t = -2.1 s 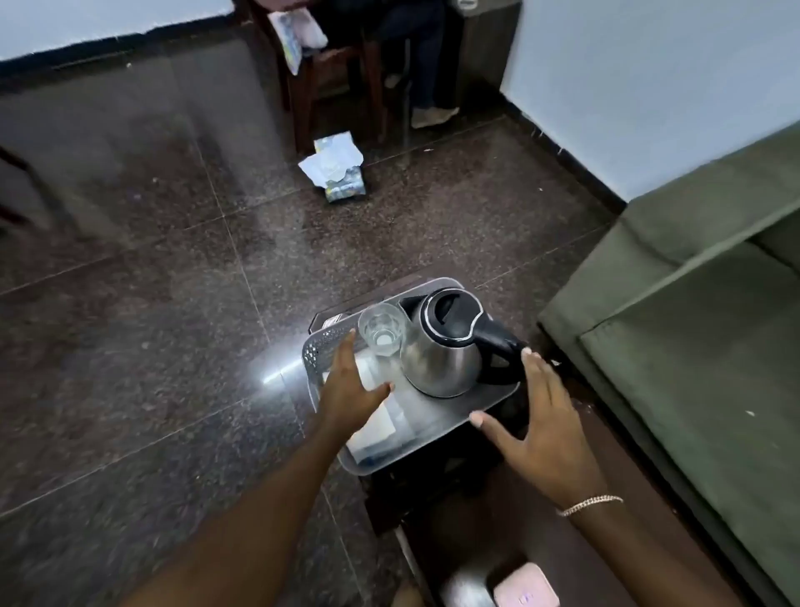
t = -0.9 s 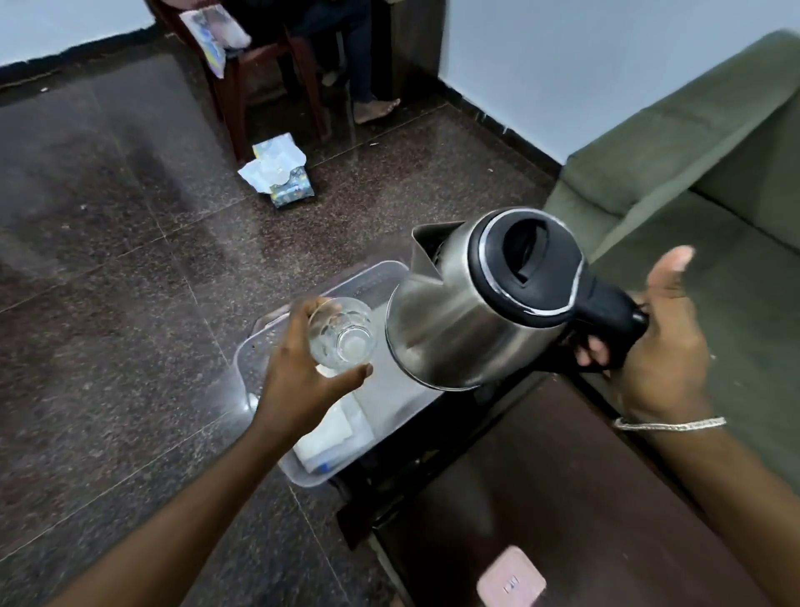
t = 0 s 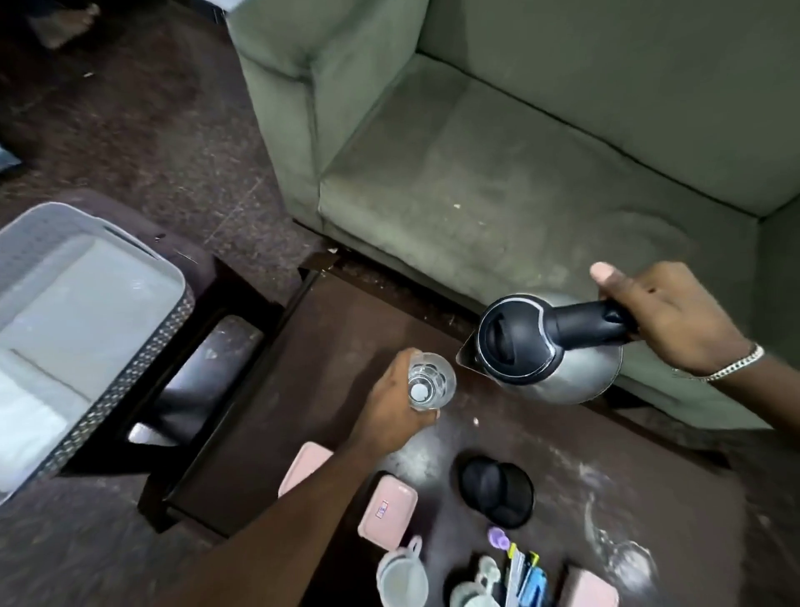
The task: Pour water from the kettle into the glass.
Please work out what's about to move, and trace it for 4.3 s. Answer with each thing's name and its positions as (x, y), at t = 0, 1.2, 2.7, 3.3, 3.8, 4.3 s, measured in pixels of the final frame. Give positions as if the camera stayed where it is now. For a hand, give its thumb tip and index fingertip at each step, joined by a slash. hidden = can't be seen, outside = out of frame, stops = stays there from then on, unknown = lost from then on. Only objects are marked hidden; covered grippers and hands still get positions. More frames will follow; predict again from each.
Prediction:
steel electric kettle: (548, 348) (554, 384) (553, 386) (569, 393) (565, 375) (177, 234)
clear drinking glass: (429, 382) (435, 396) stops
left hand: (436, 417)/(423, 358) (439, 429)/(431, 374) (443, 433)/(428, 374) (448, 449)/(417, 363) (455, 466)/(416, 344) (166, 372)/(77, 222)
right hand: (594, 260)/(649, 320) (535, 320)/(588, 368) (534, 328)/(571, 358) (594, 317)/(605, 383) (712, 270)/(670, 344) (326, 19)/(334, 183)

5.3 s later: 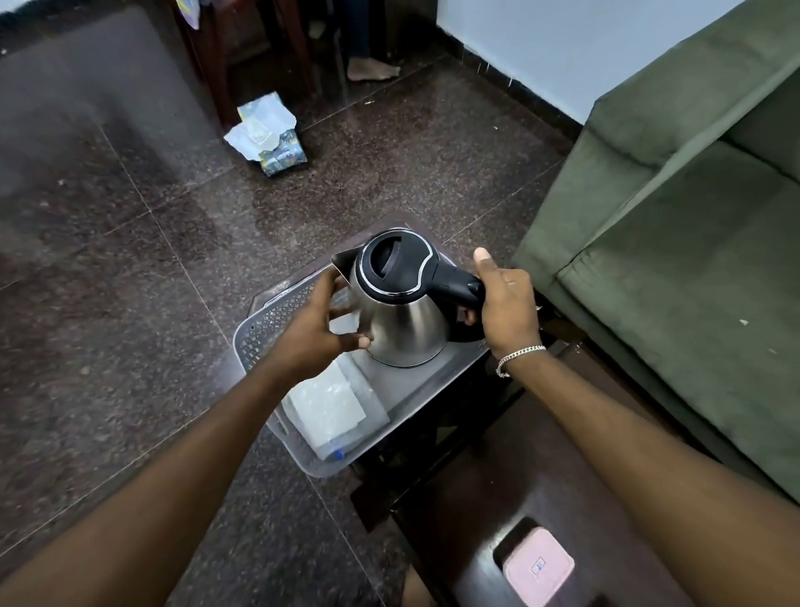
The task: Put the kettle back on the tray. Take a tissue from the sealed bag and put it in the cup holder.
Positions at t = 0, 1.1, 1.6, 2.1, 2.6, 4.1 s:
clear zip bag with blue seal: (332, 408) (322, 389) (373, 416) (581, 531) outside outside
white tissue: (328, 405) (321, 386) (377, 419) (581, 517) outside hidden
left hand: (367, 344)/(350, 262) (320, 387)/(297, 348) (330, 465)/(358, 433) (546, 486)/(554, 477) outside outside
right hand: (479, 247)/(471, 306) (341, 412)/(359, 380) (369, 405)/(361, 408) (596, 556)/(571, 511) outside outside

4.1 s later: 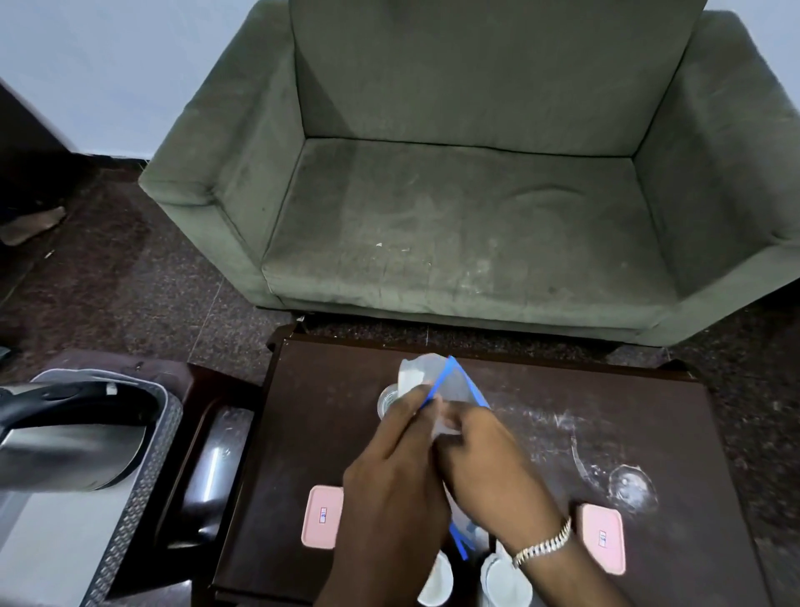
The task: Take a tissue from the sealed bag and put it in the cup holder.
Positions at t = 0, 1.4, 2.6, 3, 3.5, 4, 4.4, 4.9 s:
clear zip bag with blue seal: (444, 413) (412, 433) (406, 439) (405, 440) (401, 443) (401, 444) (401, 443) (421, 432)
white tissue: hidden (419, 409) (512, 465) (499, 459) (485, 449) (466, 417) (470, 426) (470, 426)
black mesh cup holder: (481, 463) (481, 463) (481, 463) (481, 463) (471, 453) (456, 424) (454, 431) (454, 431)
left hand: (420, 443)/(441, 403) (396, 464)/(407, 427) (361, 451)/(373, 423) (361, 451)/(372, 424) (358, 451)/(369, 424) (361, 452)/(371, 425) (374, 431)/(372, 414) (386, 432)/(337, 372)
right hand: (444, 437)/(426, 429) (404, 412)/(406, 393) (552, 462)/(528, 452) (519, 458)/(520, 464) (501, 455)/(504, 462) (471, 422)/(485, 421) (416, 491)/(424, 443) (466, 445)/(473, 448)

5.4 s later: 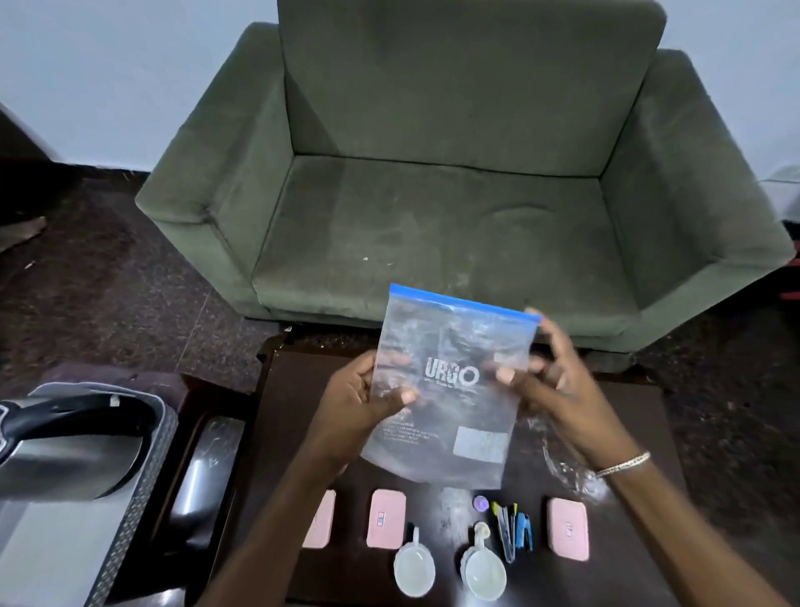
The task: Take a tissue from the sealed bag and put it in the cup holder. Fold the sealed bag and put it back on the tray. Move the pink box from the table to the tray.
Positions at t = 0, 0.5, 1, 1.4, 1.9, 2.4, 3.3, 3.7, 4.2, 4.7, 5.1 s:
clear zip bag with blue seal: (448, 388) (440, 385) (448, 379) (449, 393) (383, 410) (191, 493) (32, 566) (38, 566) (40, 573) stops
left hand: (412, 396)/(407, 366) (416, 387)/(385, 340) (407, 386)/(404, 352) (396, 369)/(392, 376) (337, 385)/(320, 390) (160, 505)/(145, 478) (2, 576)/(11, 529) (42, 587)/(47, 533) (35, 549)/(20, 537) (285, 529)/(271, 509) (319, 569)/(325, 475)
right hand: (503, 376)/(519, 317) (484, 393)/(498, 350) (493, 380)/(494, 345) (498, 375)/(496, 379) (438, 368)/(438, 367) (211, 468)/(202, 456) (38, 596)/(66, 587) (64, 572)/(61, 572) (47, 575)/(49, 552) (346, 529)/(341, 503) (375, 550)/(388, 481)

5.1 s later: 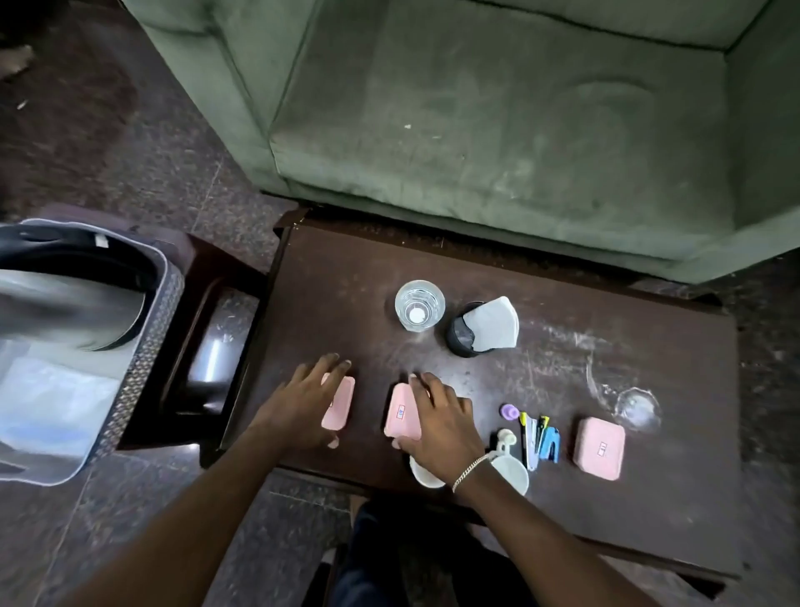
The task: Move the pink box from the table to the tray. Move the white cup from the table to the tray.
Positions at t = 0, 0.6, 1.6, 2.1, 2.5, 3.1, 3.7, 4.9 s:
small pink box: (336, 402) (343, 406) (18, 408) (46, 410) (29, 406) (35, 403) stops
small pink box: (404, 411) (402, 411) (58, 406) (98, 417) (70, 411) (77, 414) stops
white cup: (426, 471) (426, 471) (426, 471) (426, 471) (426, 471) (426, 471) (433, 463) (336, 406)
white cup: (508, 473) (508, 473) (508, 473) (508, 473) (508, 473) (508, 473) (498, 475) (390, 400)
left hand: (333, 451)/(345, 362) (324, 433)/(344, 374) outside/(5, 364) (13, 446)/(40, 364) (9, 459)/(19, 356) (306, 433)/(301, 366) (437, 509)/(443, 434) (333, 436)/(339, 381)
right hand: (394, 443)/(414, 377) (401, 436)/(413, 378) (0, 445)/(62, 373) (60, 467)/(102, 389) (29, 451)/(68, 367) (357, 410)/(379, 365) (481, 493)/(492, 450) (381, 432)/(387, 378)

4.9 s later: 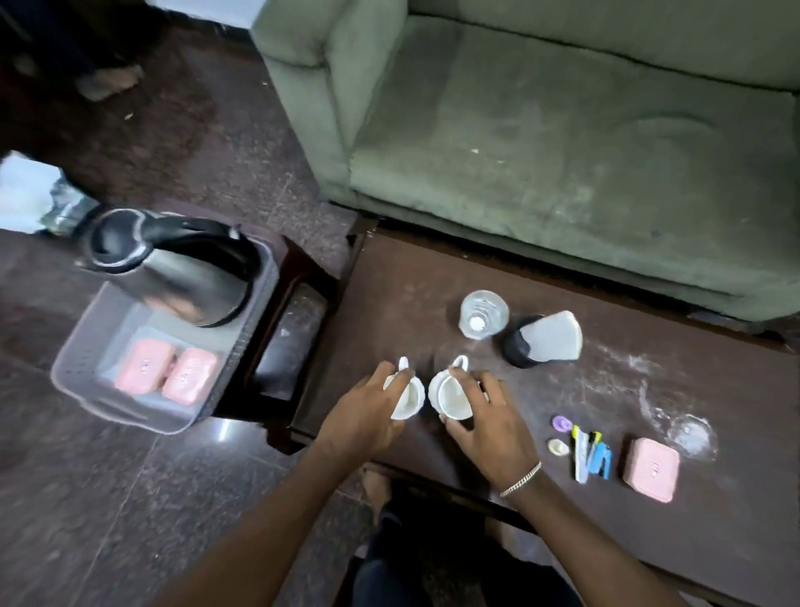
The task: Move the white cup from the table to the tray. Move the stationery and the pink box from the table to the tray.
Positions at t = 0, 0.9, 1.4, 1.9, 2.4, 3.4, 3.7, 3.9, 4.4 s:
white cup: (404, 393) (108, 323) (121, 309) (132, 313) (124, 314) (124, 314) (124, 314) hidden hidden
white cup: (452, 393) (199, 326) (213, 336) (209, 337) (205, 336) (205, 334) (205, 334) (205, 334) hidden
left hand: (402, 419)/(409, 371) (118, 351)/(105, 302) (130, 334)/(123, 287) (140, 338)/(134, 293) (155, 347)/(104, 309) (198, 375)/(164, 353) (356, 393)/(329, 346) (458, 418)/(438, 366) (582, 467)/(571, 427)
right hand: (445, 420)/(453, 372) (176, 348)/(203, 309) (188, 356)/(217, 324) (183, 364)/(213, 324) (173, 361)/(211, 316) (300, 368)/(337, 333) (435, 411)/(467, 380) (513, 442)/(544, 418) (628, 463)/(653, 453)

